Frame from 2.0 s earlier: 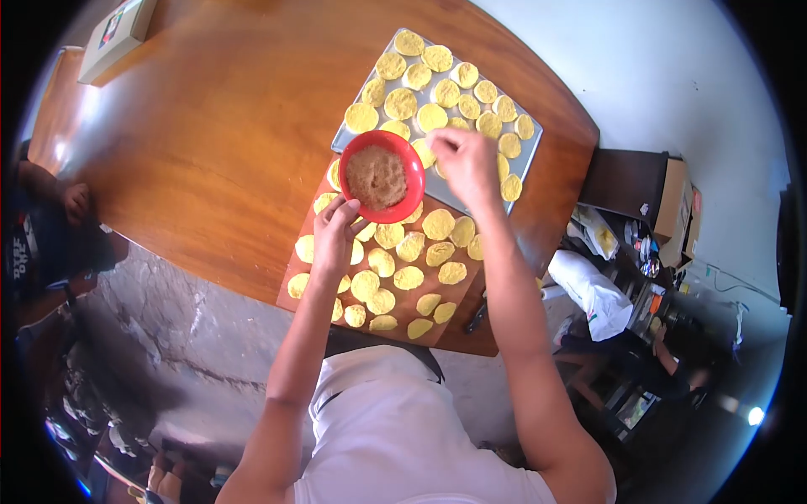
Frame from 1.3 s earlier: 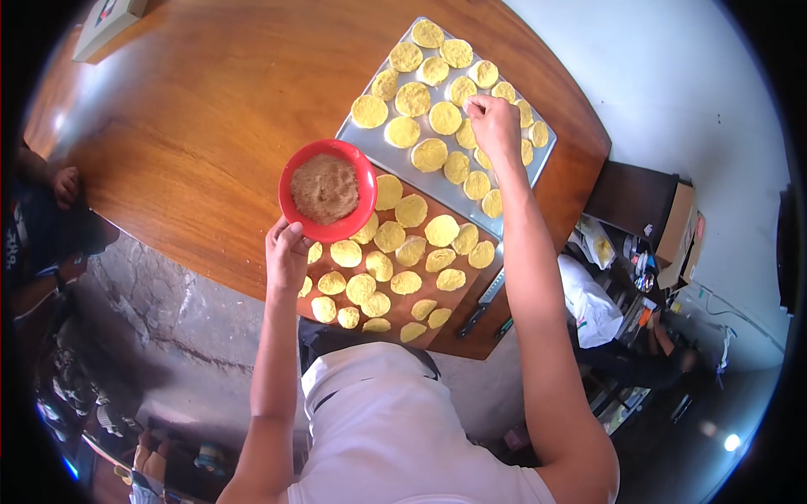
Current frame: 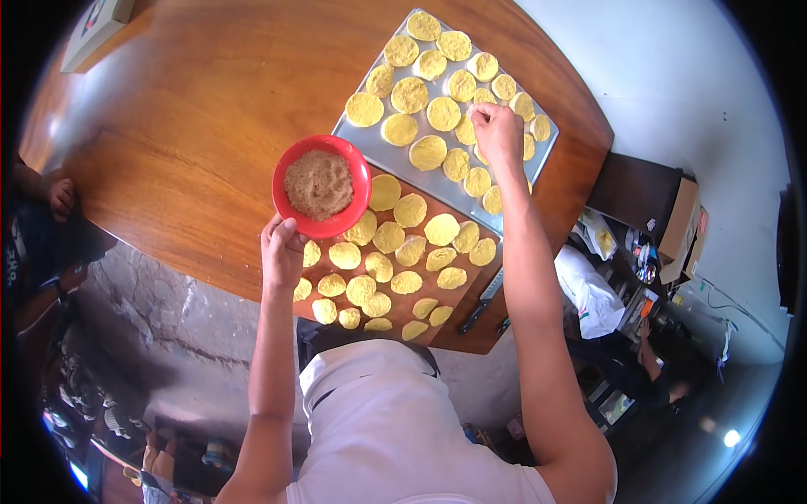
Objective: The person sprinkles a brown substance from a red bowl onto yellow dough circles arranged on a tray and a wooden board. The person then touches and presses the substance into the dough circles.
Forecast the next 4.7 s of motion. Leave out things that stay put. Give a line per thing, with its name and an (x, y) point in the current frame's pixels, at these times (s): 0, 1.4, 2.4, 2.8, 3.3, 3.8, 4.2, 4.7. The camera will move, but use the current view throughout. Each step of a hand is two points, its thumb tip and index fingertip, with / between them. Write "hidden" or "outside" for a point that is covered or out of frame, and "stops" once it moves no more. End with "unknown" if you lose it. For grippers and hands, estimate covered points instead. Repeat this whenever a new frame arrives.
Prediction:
red bowl of brown powder: (322, 186) (314, 183) (311, 184) (310, 182) (309, 181) (304, 184) (297, 186) (293, 188)
left hand: (288, 218)/(301, 199) (283, 217)/(296, 199) (278, 217)/(291, 199) (277, 216)/(291, 196) (277, 215)/(291, 196) (272, 218)/(285, 199) (266, 223)/(280, 203) (264, 226)/(277, 205)
right hand: (476, 113)/(474, 111) (450, 110)/(453, 111) (455, 98)/(456, 99) (463, 104)/(465, 106) (459, 103)/(459, 101) (440, 116)/(444, 117) (447, 119)/(445, 114) (465, 116)/(459, 111)

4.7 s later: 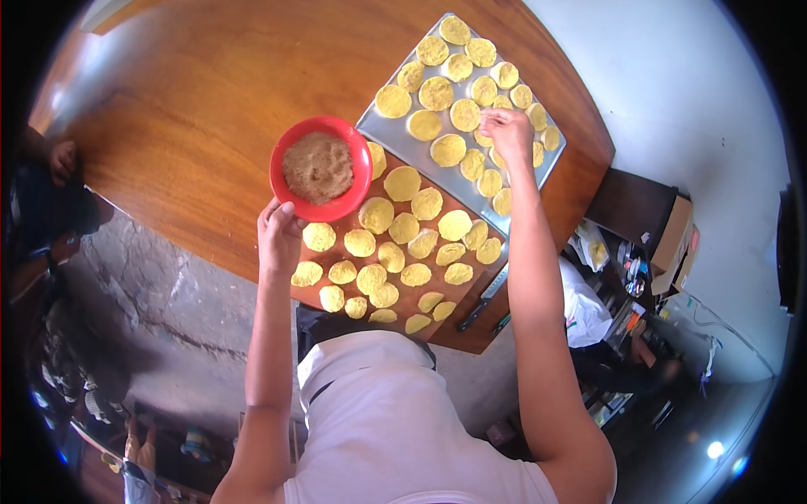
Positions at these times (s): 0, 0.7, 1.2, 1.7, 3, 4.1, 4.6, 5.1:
red bowl of brown powder: (320, 169) (347, 172) (336, 167) (335, 168) (338, 166) (356, 161) (423, 201) (440, 245)
left hand: (287, 204)/(301, 184) (310, 200)/(323, 184) (299, 199)/(313, 181) (299, 198)/(313, 181) (303, 196)/(316, 178) (319, 190)/(333, 174) (389, 222)/(398, 206) (406, 257)/(414, 246)
right hand: (487, 119)/(482, 113) (500, 132)/(499, 128) (498, 133)/(498, 124) (494, 133)/(499, 135) (499, 143)/(496, 131) (494, 148)/(492, 128) (451, 213)/(457, 206) (440, 263)/(440, 260)

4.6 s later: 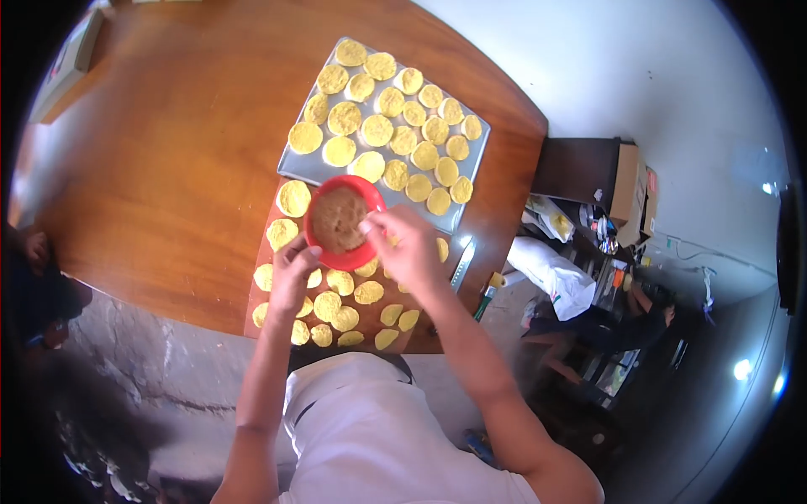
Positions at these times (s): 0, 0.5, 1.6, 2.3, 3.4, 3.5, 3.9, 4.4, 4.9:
red bowl of brown powder: (344, 222) (372, 258) (363, 230) (355, 237) (335, 238) (333, 237) (329, 237) (338, 235) (335, 235)
left hand: (316, 249)/(325, 233) (342, 276)/(350, 265) (336, 256)/(343, 238) (326, 264)/(333, 245) (304, 266)/(311, 247) (302, 266)/(309, 248) (300, 266)/(307, 248) (308, 263)/(315, 250) (306, 265)/(312, 250)
right hand: (367, 226)/(372, 219) (372, 274)/(372, 272) (403, 137)/(402, 135) (443, 149)/(444, 146) (454, 145)/(454, 142) (452, 146)/(452, 141) (437, 155)/(435, 142) (433, 183)/(429, 162) (433, 180)/(437, 157)

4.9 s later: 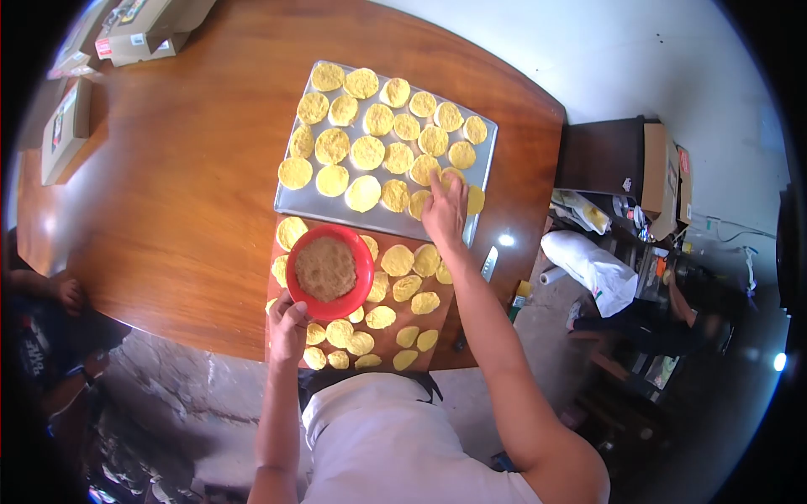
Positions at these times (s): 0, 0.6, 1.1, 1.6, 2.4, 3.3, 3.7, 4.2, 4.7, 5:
red bowl of brown powder: (329, 271) (335, 285) (398, 342) (459, 374) (407, 320) (380, 322) (386, 318) (388, 313) (401, 294) (411, 269)
left hand: (300, 304)/(310, 287) (302, 318)/(314, 293) (364, 370)/(373, 344) (436, 398)/(440, 378) (375, 352)/(382, 332) (348, 353)/(357, 321) (355, 350)/(360, 314) (355, 343)/(365, 321) (370, 324)/(379, 303) (389, 298)/(390, 275)
right hand: (435, 197)/(435, 171) (441, 239)/(454, 219) (412, 367)/(412, 371) (466, 383)/(463, 382) (488, 203)/(485, 199) (467, 186)/(468, 184) (475, 189)/(474, 186) (470, 175)/(471, 173) stops

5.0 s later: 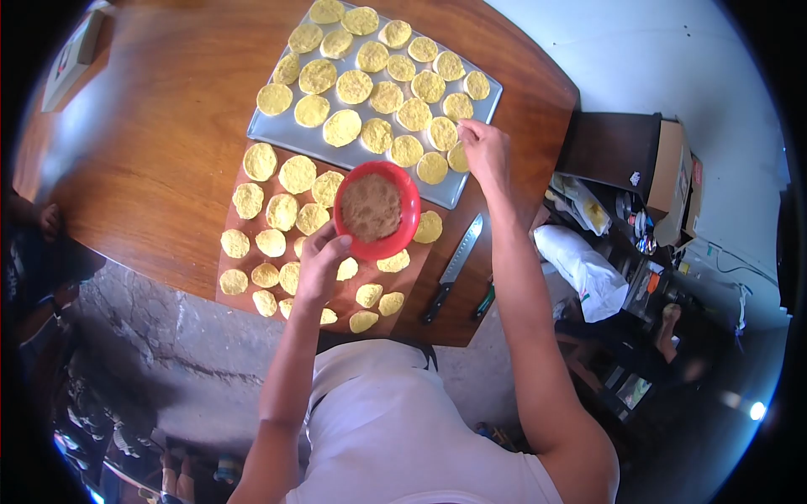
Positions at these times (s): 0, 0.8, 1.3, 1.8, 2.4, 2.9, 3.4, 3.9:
red bowl of brown powder: (377, 210) (379, 189) (356, 218) (353, 222) (350, 220) (350, 216) (354, 218) (361, 223)
left hand: (345, 238)/(354, 216) (350, 220)/(357, 201) (325, 253)/(334, 232) (323, 256)/(331, 238) (319, 254)/(327, 235) (319, 252)/(328, 233) (323, 252)/(331, 233) (325, 257)/(334, 238)
right hand: (462, 126)/(462, 121) (446, 161)/(456, 140) (427, 147)/(447, 122) unknown

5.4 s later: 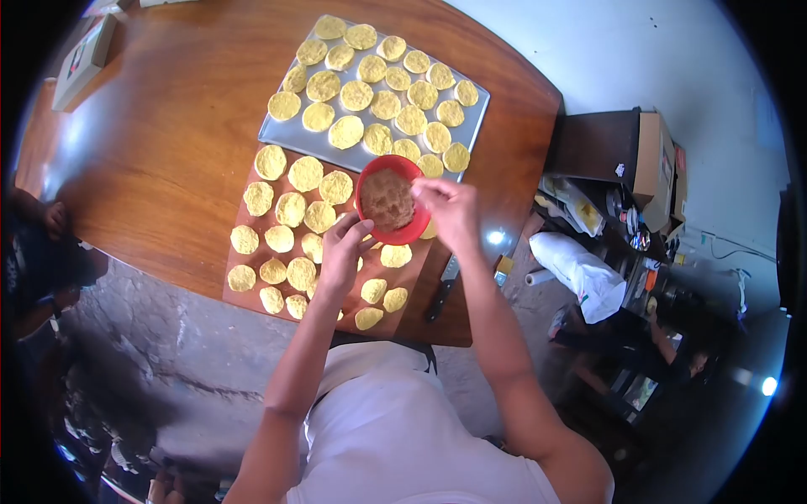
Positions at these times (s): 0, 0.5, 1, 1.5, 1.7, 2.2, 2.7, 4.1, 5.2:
red bowl of brown powder: (392, 199) (375, 205) (371, 207) (366, 209) (367, 213) (370, 221) (373, 213) (394, 218) (377, 233)
left hand: (365, 222)/(370, 208) (348, 227)/(355, 214) (344, 230)/(352, 214) (340, 233)/(347, 218) unknown
right hand: (416, 190)/(416, 184) (449, 122)/(449, 119) (444, 126)/(446, 130) (468, 141)/(467, 138) (477, 152)/(479, 149) (481, 153)/(481, 150) (468, 156)/(469, 149) (478, 151)/(476, 148) (465, 168)/(471, 152)

